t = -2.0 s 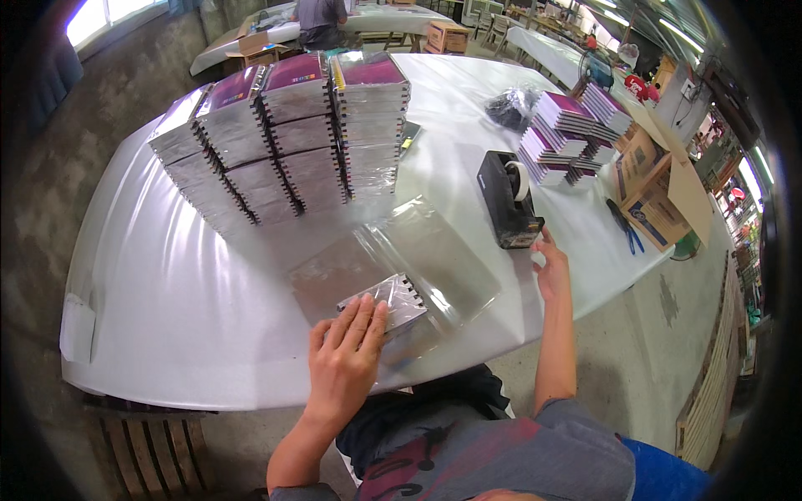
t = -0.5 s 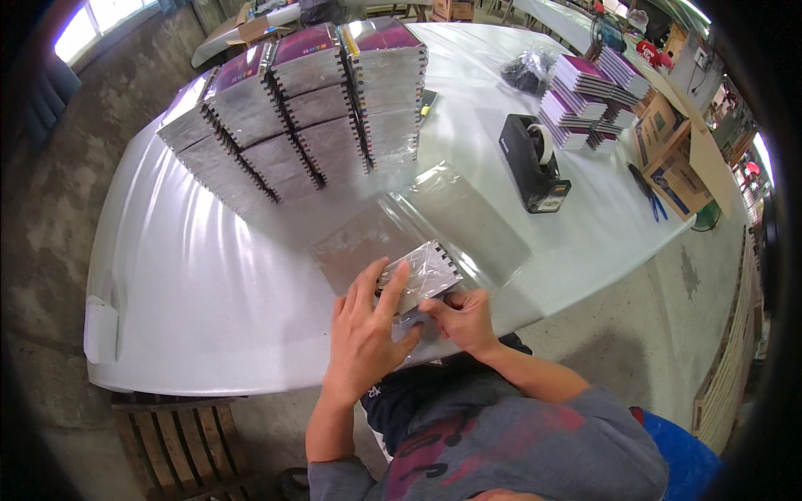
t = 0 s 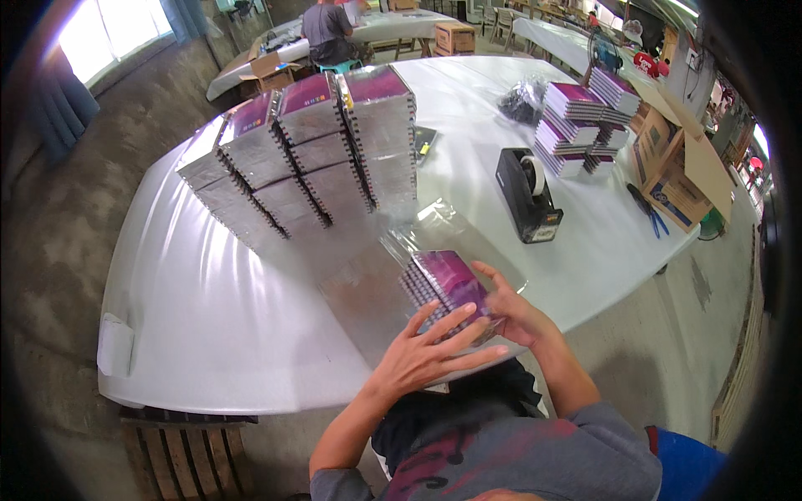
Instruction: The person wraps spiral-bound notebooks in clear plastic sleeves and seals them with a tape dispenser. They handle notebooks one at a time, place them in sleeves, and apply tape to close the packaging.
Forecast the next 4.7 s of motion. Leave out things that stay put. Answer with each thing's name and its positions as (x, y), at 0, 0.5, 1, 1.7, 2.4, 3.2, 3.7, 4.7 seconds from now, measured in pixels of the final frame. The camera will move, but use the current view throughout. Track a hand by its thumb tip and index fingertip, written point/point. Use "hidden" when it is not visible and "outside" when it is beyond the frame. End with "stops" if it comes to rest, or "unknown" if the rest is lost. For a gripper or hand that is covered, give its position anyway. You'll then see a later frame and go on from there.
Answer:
plastic-wrapped bundle of purple spiral notebooks: (445, 291) (471, 170) (449, 164) (440, 174) (431, 167) stops
bundle of spiral notebooks with blue back cover: (575, 100) (575, 100) (575, 100) (575, 100) (575, 100) (571, 101) (557, 90) (446, 291)
left hand: (453, 357)/(491, 337) (445, 360)/(436, 305) (444, 361)/(432, 300) (487, 228)/(465, 188) (455, 211)/(430, 169) (385, 365)/(351, 335) (367, 361)/(325, 343) outside
right hand: (489, 300)/(473, 270) (487, 169)/(489, 163) (460, 164)/(456, 142) (677, 429)/(711, 428) (703, 370)/(715, 324) (558, 120)/(561, 89) (556, 111)/(568, 77) (467, 307)/(456, 242)

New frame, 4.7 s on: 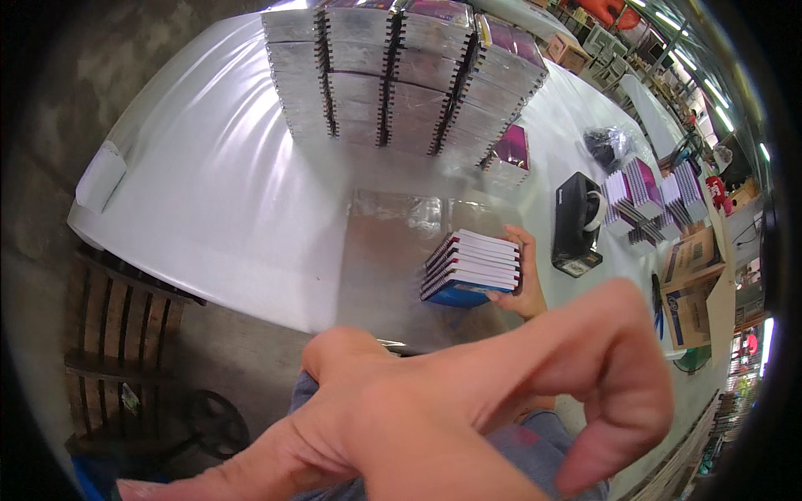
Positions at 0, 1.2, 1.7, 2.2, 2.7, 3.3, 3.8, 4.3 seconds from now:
right hand: (485, 296)/(505, 228) (471, 297)/(510, 226) (468, 300)/(508, 228) (466, 298)/(504, 226) (470, 298)/(507, 229) (466, 301)/(504, 231) (447, 303)/(487, 236) (439, 299)/(473, 247)

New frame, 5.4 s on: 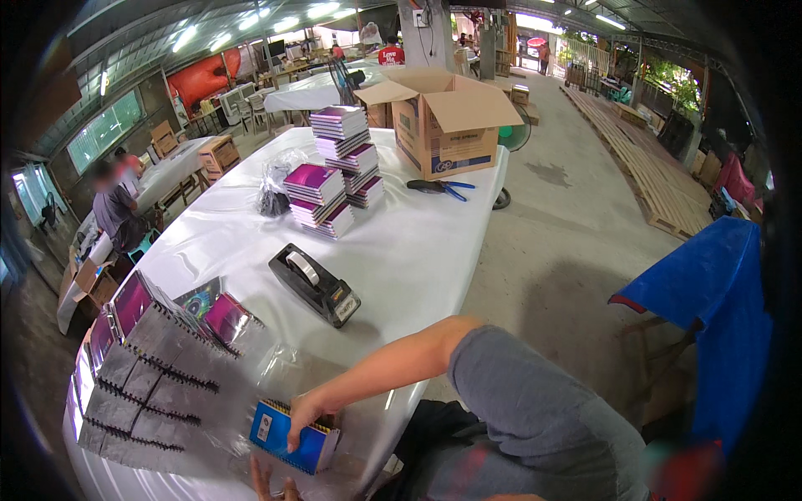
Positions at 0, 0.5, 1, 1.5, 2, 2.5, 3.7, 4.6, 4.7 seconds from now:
clear plastic wrapping sheet: (288, 423) (290, 427) (295, 432) (304, 427) (317, 419) (311, 431) (315, 418) (300, 429) (301, 429)
left hand: (291, 483)/(255, 466) (310, 450)/(272, 425) (321, 447)/(247, 424) (323, 449)/(295, 430) (324, 447)/(278, 421) (317, 455)/(269, 428) (317, 456)/(267, 426) (322, 454)/(288, 406) (322, 452)/(292, 405)
right hand: (294, 451)/(297, 443) (295, 450)/(295, 431) (287, 443)/(278, 399) (301, 432)/(289, 390) (361, 407)/(354, 373) (356, 412)/(357, 376) (347, 380)/(341, 362) (322, 436)/(314, 430) (324, 437)/(316, 432)

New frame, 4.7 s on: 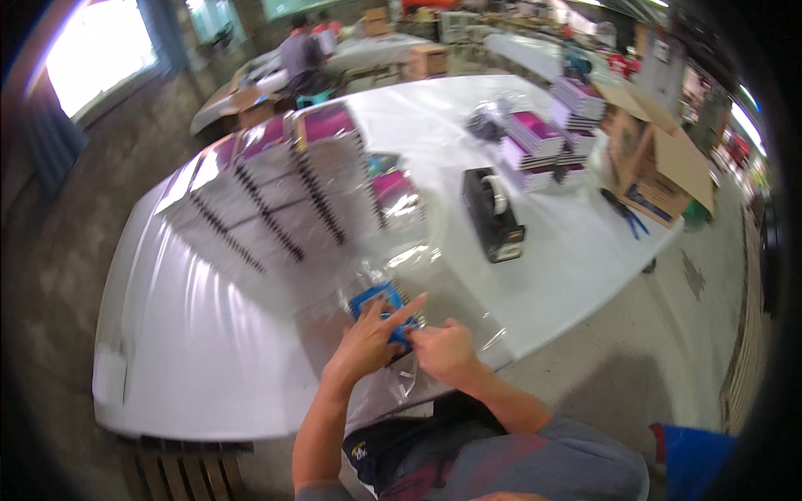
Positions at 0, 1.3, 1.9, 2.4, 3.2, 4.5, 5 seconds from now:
left hand: (396, 354)/(407, 298) (406, 346)/(391, 297) (401, 348)/(390, 301) (404, 348)/(395, 297) (404, 348)/(399, 290) (404, 351)/(393, 302) (418, 353)/(385, 294)
right hand: (412, 343)/(408, 334) (412, 298)/(399, 292) (443, 308)/(442, 307) (435, 301)/(431, 286) (437, 300)/(399, 285) (420, 303)/(374, 293) (410, 314)/(400, 311)

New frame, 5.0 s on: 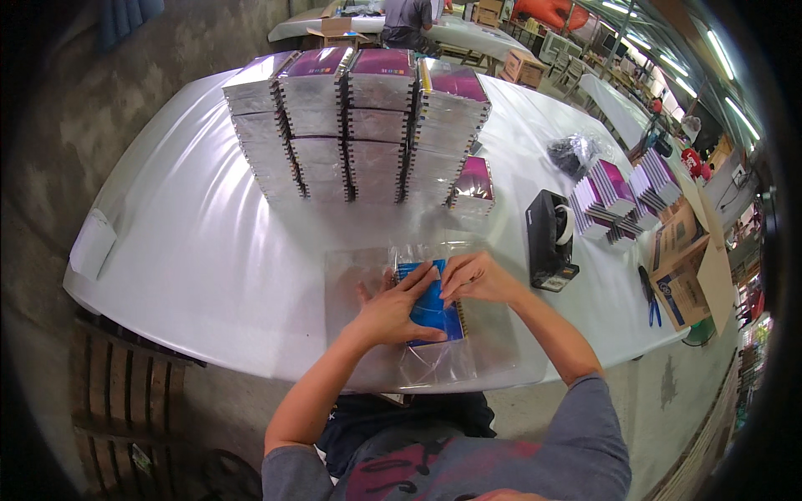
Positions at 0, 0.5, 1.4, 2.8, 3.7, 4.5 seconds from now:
bundle of spiral notebooks with blue back cover: (430, 302) (429, 305) (429, 304) (427, 303) (413, 295) (408, 301)
clear plastic wrapping sheet: (431, 311) (430, 315) (429, 310) (428, 310) (413, 303) (408, 301)
left hand: (441, 344)/(429, 272) (446, 341)/(434, 265) (421, 315)/(412, 267) (422, 314)/(411, 265) (417, 312)/(366, 258) (405, 328)/(374, 279)
right hand: (449, 304)/(442, 296) (436, 310)/(418, 280) (568, 259)/(575, 260) (474, 289)/(482, 235) (422, 304)/(431, 278) (418, 346)/(458, 272)

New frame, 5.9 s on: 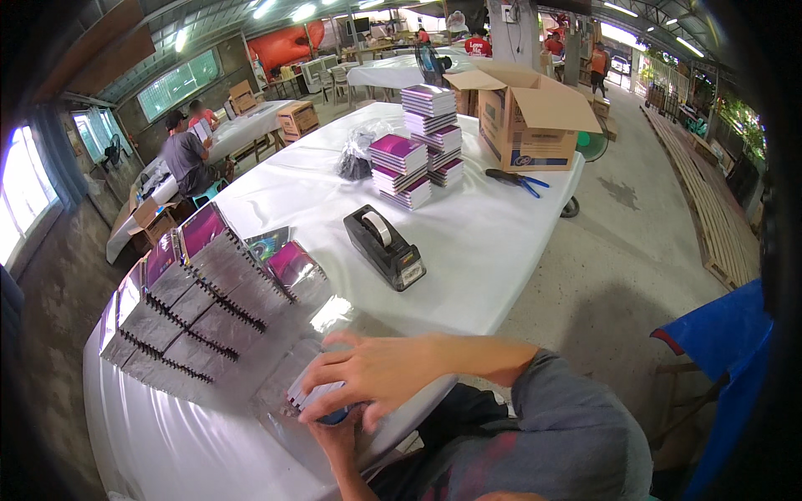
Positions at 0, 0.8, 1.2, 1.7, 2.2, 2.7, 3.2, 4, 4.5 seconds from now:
clear plastic wrapping sheet: (322, 395) (322, 396) (332, 390) (334, 387) (332, 393) (331, 391) (335, 392) stops
left hand: (365, 405)/(312, 386) (362, 408)/(320, 392) (366, 412)/(294, 407) (355, 417)/(321, 399) (355, 426)/(345, 396) (302, 381)/(301, 364) (263, 382)/(248, 354) (343, 432)/(320, 384) (335, 428)/(322, 382)
right hand: (346, 403)/(308, 408) (345, 412)/(320, 414) (354, 341)/(327, 303) (377, 397)/(345, 351) (370, 400)/(333, 384) (364, 395)/(332, 390) (352, 403)/(320, 395) (389, 255)/(400, 235) (396, 247)/(398, 252)

